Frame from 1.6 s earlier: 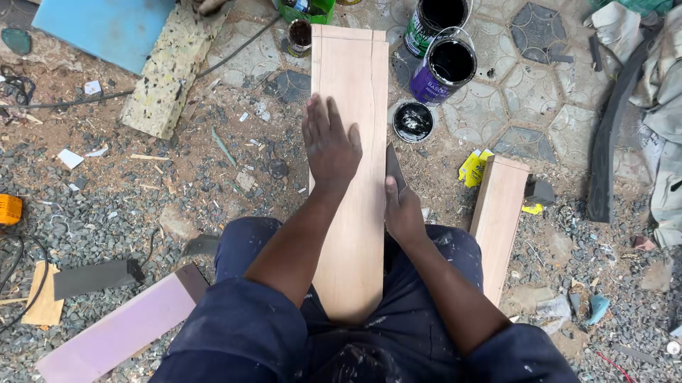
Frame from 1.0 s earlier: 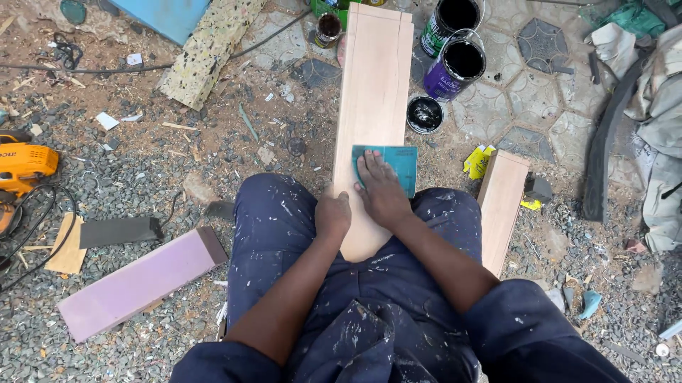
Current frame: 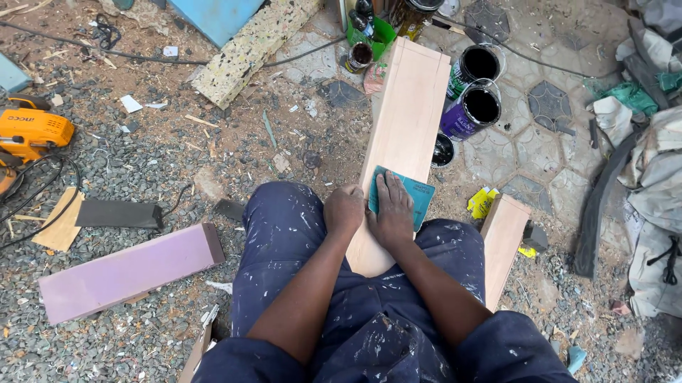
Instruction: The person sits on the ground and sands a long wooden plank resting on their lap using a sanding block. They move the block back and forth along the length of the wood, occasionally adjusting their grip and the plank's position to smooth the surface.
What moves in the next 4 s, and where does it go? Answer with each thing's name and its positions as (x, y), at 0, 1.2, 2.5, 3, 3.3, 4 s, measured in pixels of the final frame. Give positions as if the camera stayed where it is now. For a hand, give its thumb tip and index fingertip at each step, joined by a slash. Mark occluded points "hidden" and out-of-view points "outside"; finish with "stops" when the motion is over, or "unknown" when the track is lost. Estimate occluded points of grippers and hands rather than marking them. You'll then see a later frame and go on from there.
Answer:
long pale wooden plank: (403, 154) (385, 133) (358, 140) (358, 140) (358, 140) (378, 147)
teal-backed folded sandpaper: (402, 198) (396, 165) (347, 155) (346, 153) (339, 159) (346, 172)
left hand: (358, 192)/(364, 194) (359, 159)/(367, 175) (315, 133)/(322, 147) (317, 131)/(324, 136) (344, 131)/(345, 131) (359, 175)/(354, 195)
right hand: (369, 211)/(379, 176) (362, 173)/(375, 147) (360, 170)/(352, 177) (366, 173)/(353, 187) (356, 176)/(347, 172) (377, 172)/(381, 154)

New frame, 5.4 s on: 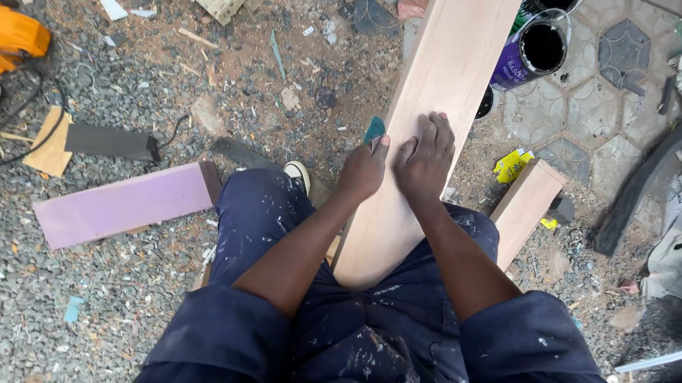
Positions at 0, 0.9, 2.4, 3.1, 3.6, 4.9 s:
teal-backed folded sandpaper: (374, 134) (371, 148) (372, 137) (372, 147) (370, 134) (378, 121)
left hand: (385, 139)/(377, 162) (380, 161)/(374, 174) (380, 144)/(378, 165) (392, 158)/(376, 161) (387, 140)/(374, 139) (385, 129)/(391, 140)

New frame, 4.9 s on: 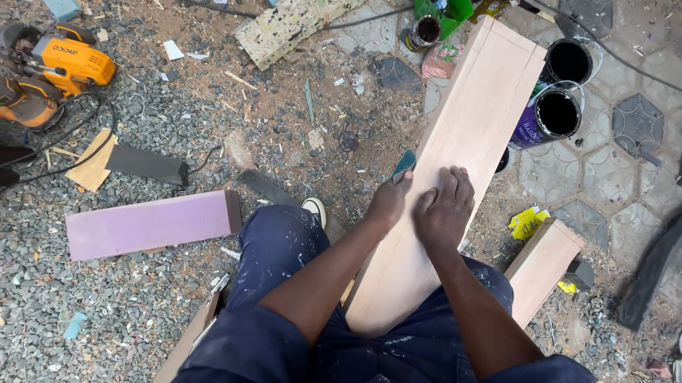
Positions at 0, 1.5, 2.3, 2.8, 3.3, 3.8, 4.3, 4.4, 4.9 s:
teal-backed folded sandpaper: (403, 167) (386, 203) (396, 183) (401, 184) (402, 173) (397, 189) (385, 197) (384, 198) (380, 214)
left hand: (410, 175)/(414, 185) (400, 214)/(392, 218) (402, 190)/(407, 205) (395, 184)/(392, 185) (398, 166)/(391, 165) (409, 201)/(410, 193) (397, 206)/(393, 204) (396, 206)/(393, 205) (391, 218)/(388, 226)

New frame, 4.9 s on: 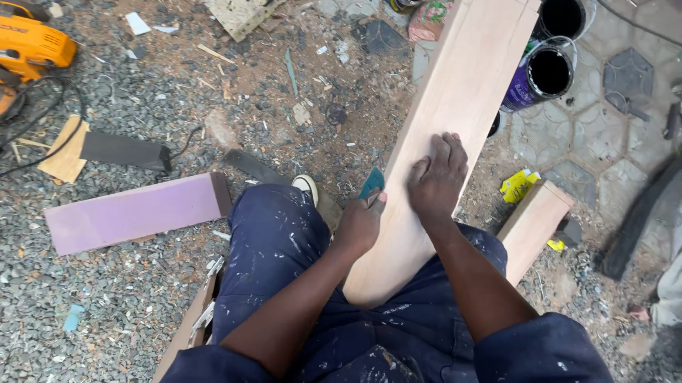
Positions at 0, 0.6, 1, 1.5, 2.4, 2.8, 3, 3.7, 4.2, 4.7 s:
teal-backed folded sandpaper: (372, 186) (373, 176) (380, 164) (379, 158) (373, 136) (391, 124) (401, 126) (424, 96) stops
left hand: (384, 190)/(381, 198) (387, 186)/(382, 182) (389, 178)/(388, 174) (390, 167)/(392, 168) (369, 122)/(372, 121) (393, 140)/(400, 135) (398, 147)/(405, 142) (384, 161)/(398, 157) (393, 165)/(398, 164) (391, 160)/(394, 167)
right hand: (424, 161)/(433, 139) (425, 160)/(433, 137) (425, 160)/(434, 138) (426, 162)/(434, 138) (436, 160)/(443, 137) (431, 156)/(440, 132) (393, 149)/(408, 142) (425, 124)/(439, 126) stops

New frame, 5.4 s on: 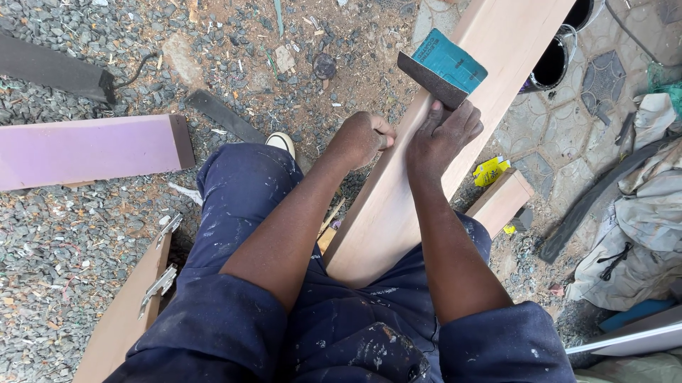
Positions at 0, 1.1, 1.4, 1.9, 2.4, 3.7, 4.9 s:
teal-backed folded sandpaper: (441, 69) (443, 69) (443, 68) (443, 68) (442, 69) (444, 70) (400, 85)
left hand: (387, 141)/(389, 139) (385, 145)/(385, 147) (380, 141)/(380, 146) (379, 140)/(380, 138) (382, 148)/(383, 150) (366, 132)/(367, 116) (394, 125)/(394, 94)
right hand: (437, 102)/(453, 105) (440, 102)/(452, 105) (440, 100)/(453, 104) (438, 101)/(449, 106) (438, 100)/(449, 107) (440, 102)/(448, 107) (407, 108)/(412, 101)

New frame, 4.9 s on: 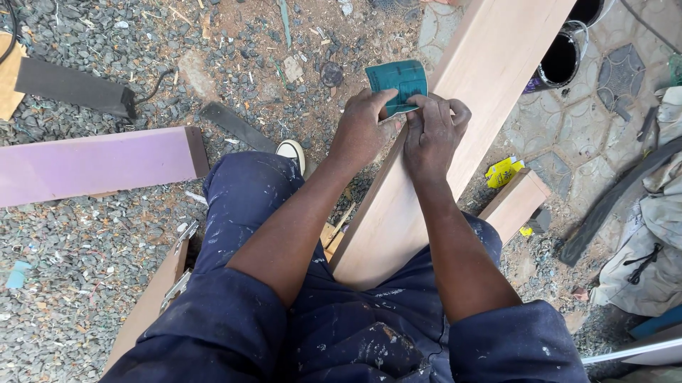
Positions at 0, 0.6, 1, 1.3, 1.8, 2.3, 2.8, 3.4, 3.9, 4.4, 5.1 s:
teal-backed folded sandpaper: (397, 87) (368, 165) (374, 154) (368, 161) (365, 158) (383, 141) (381, 149) (370, 179) (353, 182) (369, 188) (379, 164)
left hand: (394, 127)/(393, 97) (377, 181)/(369, 178) (379, 170)/(374, 161) (377, 179)/(368, 169) (391, 170)/(385, 172) (389, 150)/(384, 169) (385, 162)/(387, 177) (374, 194)/(362, 207) (358, 170)/(342, 154) (379, 155)/(363, 168) (385, 145)/(369, 162)
right hand: (405, 110)/(410, 103) (414, 101)/(434, 89) (417, 105)/(431, 91) (417, 105)/(433, 89) (412, 103)/(431, 88) (406, 102)/(432, 87) (407, 104)/(430, 91) (413, 105)/(437, 89) (412, 107)/(432, 89) (413, 103)/(434, 87) (427, 100)/(451, 94)

